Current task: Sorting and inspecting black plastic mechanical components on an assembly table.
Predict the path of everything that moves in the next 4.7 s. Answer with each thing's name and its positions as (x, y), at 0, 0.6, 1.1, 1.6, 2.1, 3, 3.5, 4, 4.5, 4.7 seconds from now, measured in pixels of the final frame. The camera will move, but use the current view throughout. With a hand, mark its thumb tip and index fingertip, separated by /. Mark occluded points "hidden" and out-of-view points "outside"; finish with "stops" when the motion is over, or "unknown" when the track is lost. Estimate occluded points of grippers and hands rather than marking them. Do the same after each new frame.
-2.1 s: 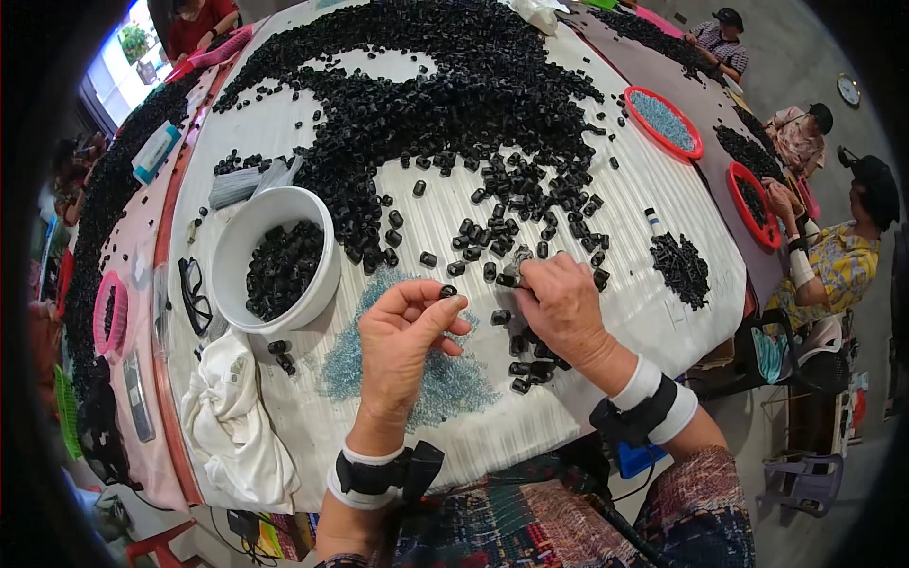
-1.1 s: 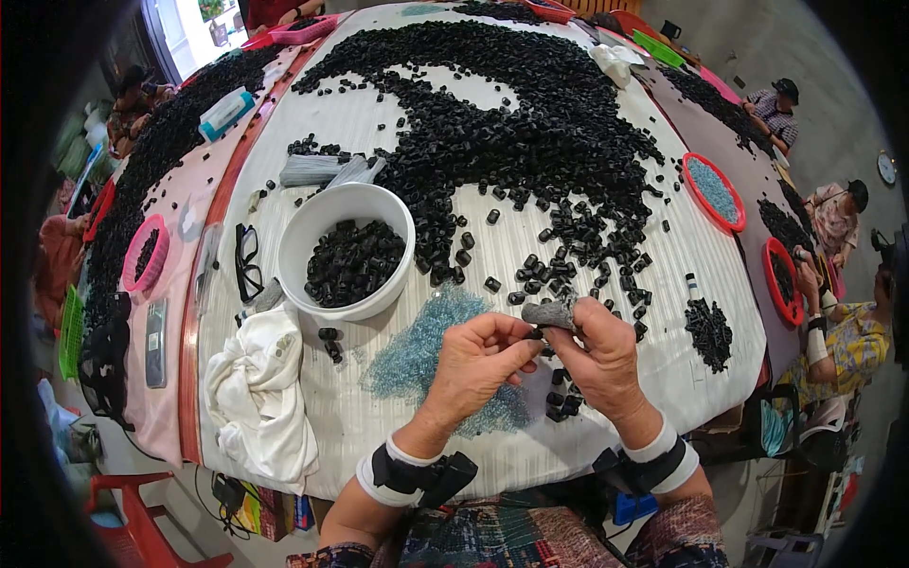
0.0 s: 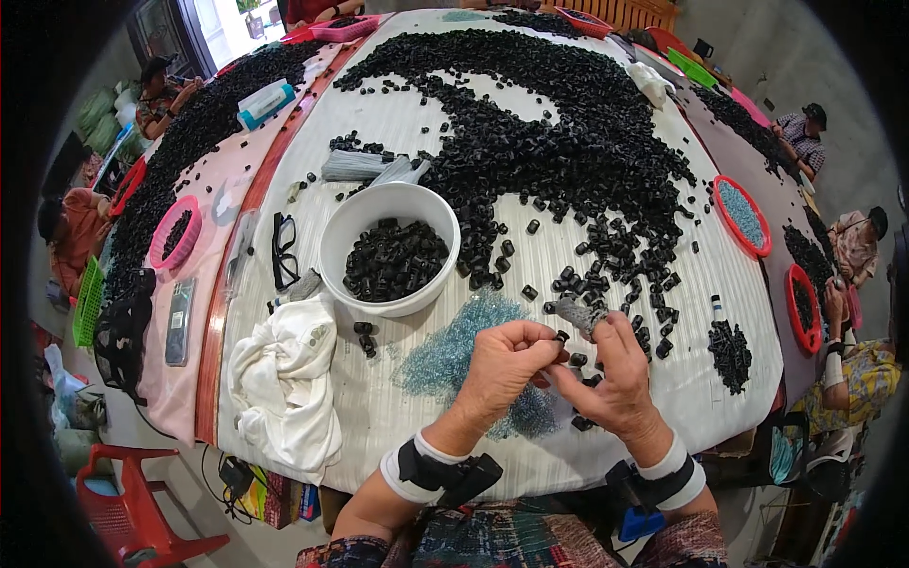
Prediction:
left hand: (555, 344)/(558, 342) (562, 340)/(565, 341) (562, 354)/(562, 357) (379, 249)/(387, 246) (455, 270)/(457, 258) (519, 310)/(523, 303) stops
right hand: (567, 362)/(584, 334) (566, 353)/(585, 343) (558, 376)/(582, 356) (620, 349)/(629, 335) (621, 380)/(625, 369) (666, 347)/(672, 345) (638, 333)/(643, 331) (639, 321)/(639, 313) (611, 344)/(612, 325) (605, 346)/(609, 323)

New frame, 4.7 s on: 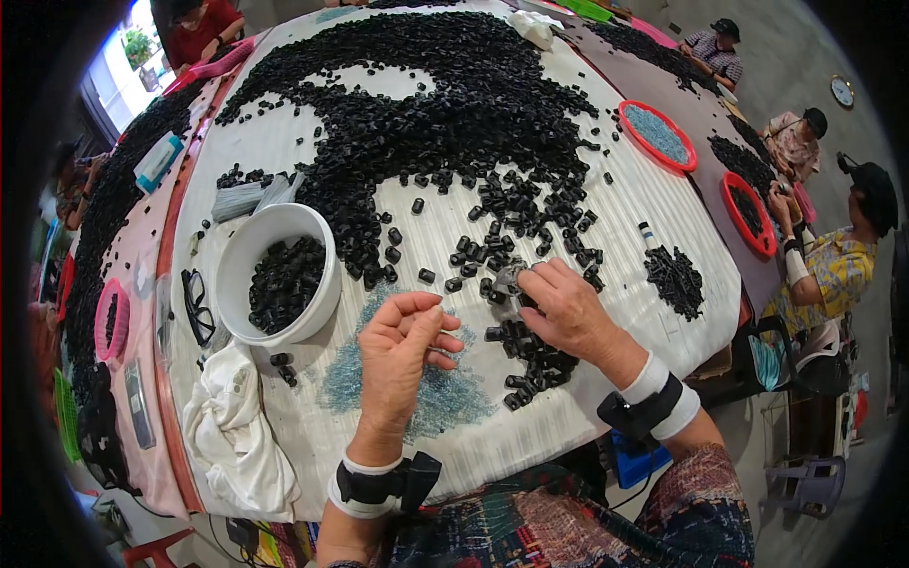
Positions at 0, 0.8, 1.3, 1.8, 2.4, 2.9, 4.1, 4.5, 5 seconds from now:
small black plastic cap: hidden (413, 291) (433, 296) (459, 312) (454, 326) (461, 323) (472, 324) stops
left hand: (435, 307)/(437, 300) (412, 299)/(412, 289) (429, 305)/(429, 294) (458, 319)/(458, 306) (468, 327)/(467, 322) (471, 329)/(466, 318) (479, 334)/(472, 323) (473, 331)/(473, 318) (471, 330)/(471, 315)
right hand: (530, 309)/(525, 284) (512, 334)/(503, 318) (495, 330)/(478, 314) (502, 307)/(496, 288) (481, 319)/(477, 306) (489, 310)/(482, 291) (483, 312)/(487, 297) (489, 314)/(494, 308) (510, 321)/(503, 305)

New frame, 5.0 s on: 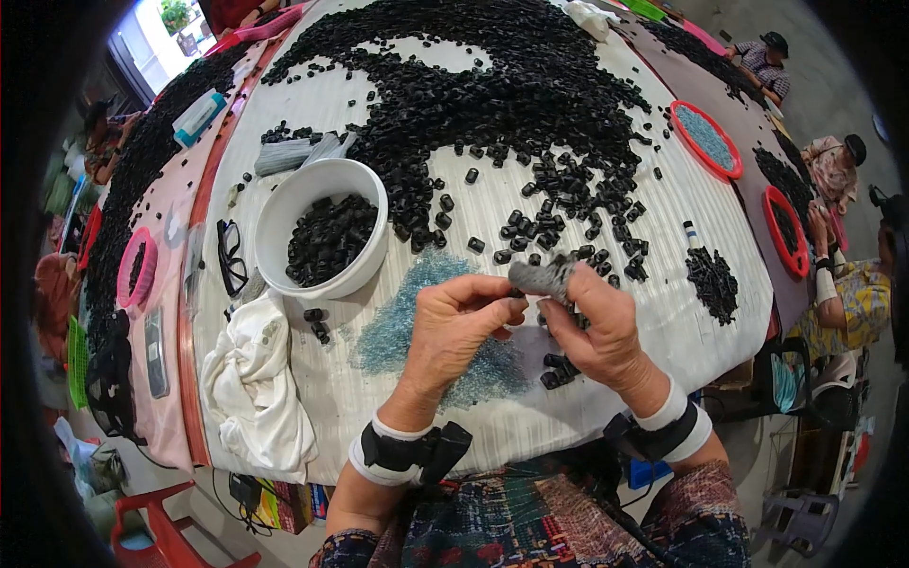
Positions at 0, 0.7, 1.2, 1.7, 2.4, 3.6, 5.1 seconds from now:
right hand: (554, 297)/(550, 280) (601, 288)/(600, 276) (580, 280)/(574, 270) (573, 279)/(570, 267) (544, 292)/(552, 280) (509, 319)/(528, 298) (539, 315)/(563, 285)

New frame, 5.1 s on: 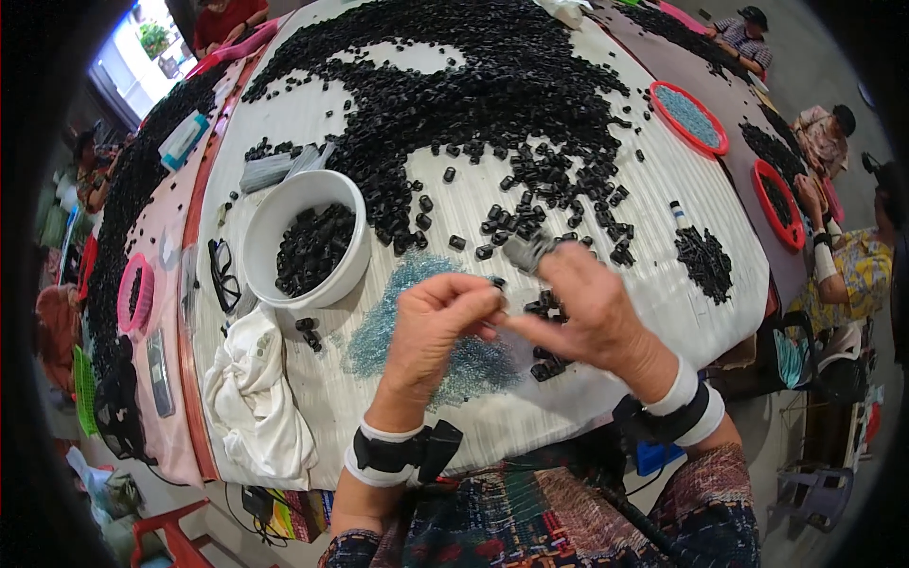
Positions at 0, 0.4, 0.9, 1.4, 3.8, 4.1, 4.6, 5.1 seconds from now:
small black plastic cap: hidden hidden hidden (480, 279) (500, 282) (500, 283) (481, 280) (483, 283)
left hand: (484, 291)/(489, 288) (283, 246)/(289, 239) (352, 241)/(363, 230) (469, 280)/(471, 269) (492, 290)/(498, 274) (489, 292)/(495, 276) (478, 290)/(482, 273) (478, 291)/(483, 280)
right hand: (524, 309)/(545, 277) (611, 274)/(613, 267) (574, 282)/(569, 258) (547, 273)/(550, 255) (521, 285)/(520, 269) (525, 286)/(525, 269) (612, 263)/(614, 255) (586, 294)/(580, 284)

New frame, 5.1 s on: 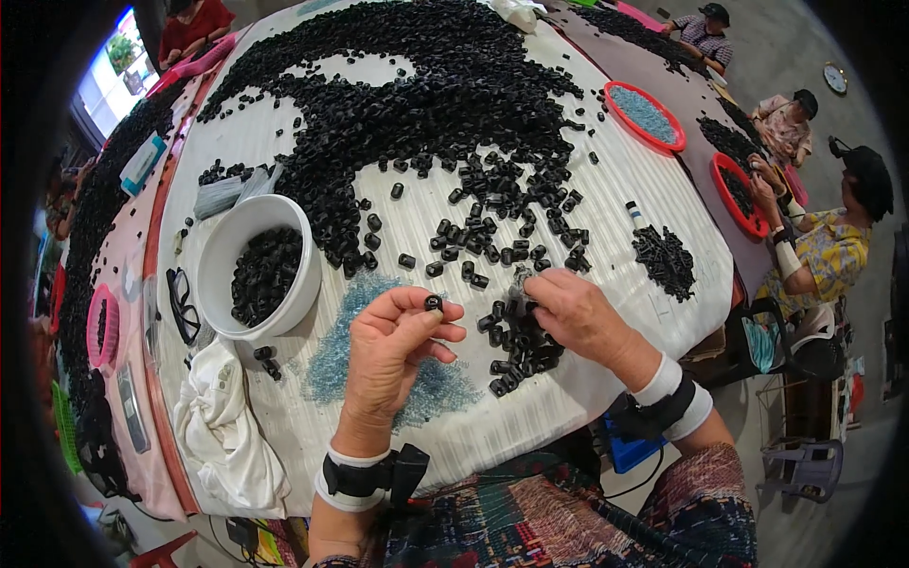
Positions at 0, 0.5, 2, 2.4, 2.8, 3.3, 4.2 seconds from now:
small black plastic cap: (433, 302) (442, 305) (465, 301) (461, 307) (459, 307) (463, 303) (455, 304)
left hand: (429, 311)/(433, 299) (440, 315)/(438, 300) (462, 322)/(459, 309) (460, 319)/(458, 306) (464, 320)/(459, 309) (458, 317)/(461, 299) (448, 315)/(454, 309)
right hand: (543, 303)/(535, 294) (533, 299)/(525, 285) (474, 307)/(471, 273) (472, 302)/(481, 280) (473, 299)/(477, 282) (476, 294)/(476, 276) (462, 333)/(470, 292)

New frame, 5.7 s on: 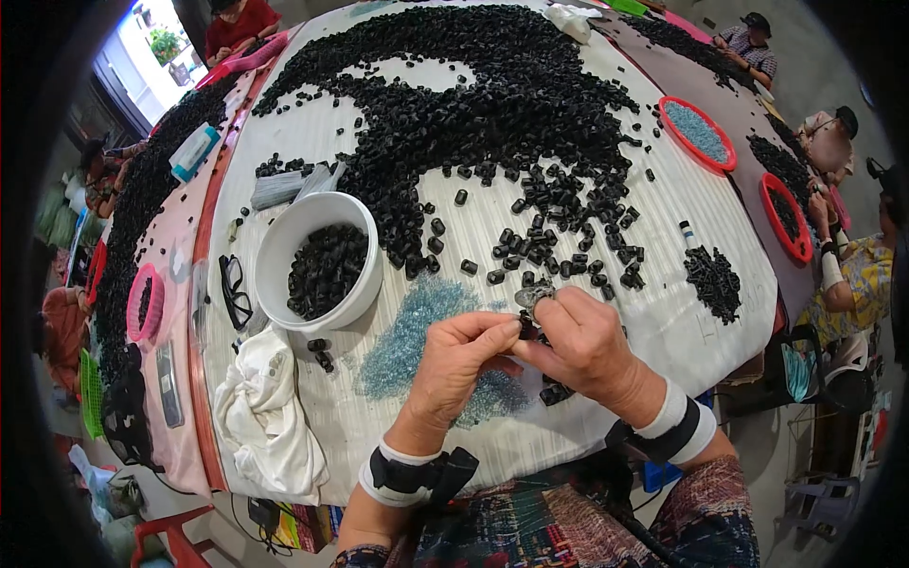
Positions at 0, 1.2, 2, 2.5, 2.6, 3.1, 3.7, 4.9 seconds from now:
small black plastic cap: (521, 325) (528, 336) (368, 261) hidden hidden hidden hidden hidden
small cluster of black plastic caps: (569, 359) (569, 359) (569, 359) (569, 359) (569, 359) (567, 355) (578, 323) (576, 296)
left hand: (505, 324)/(516, 322) (513, 329)/(520, 330) (347, 263)/(365, 257) (294, 266)/(312, 242) (293, 267)/(312, 242) (359, 268)/(366, 246) (379, 254)/(386, 242) (408, 290)/(422, 274)
right hand: (527, 341)/(547, 326) (523, 342)/(546, 340) (645, 257)/(651, 246) (635, 281)/(634, 277) (628, 307)/(627, 307) (599, 305)/(595, 299) (538, 403)/(536, 389) (629, 250)/(628, 251)

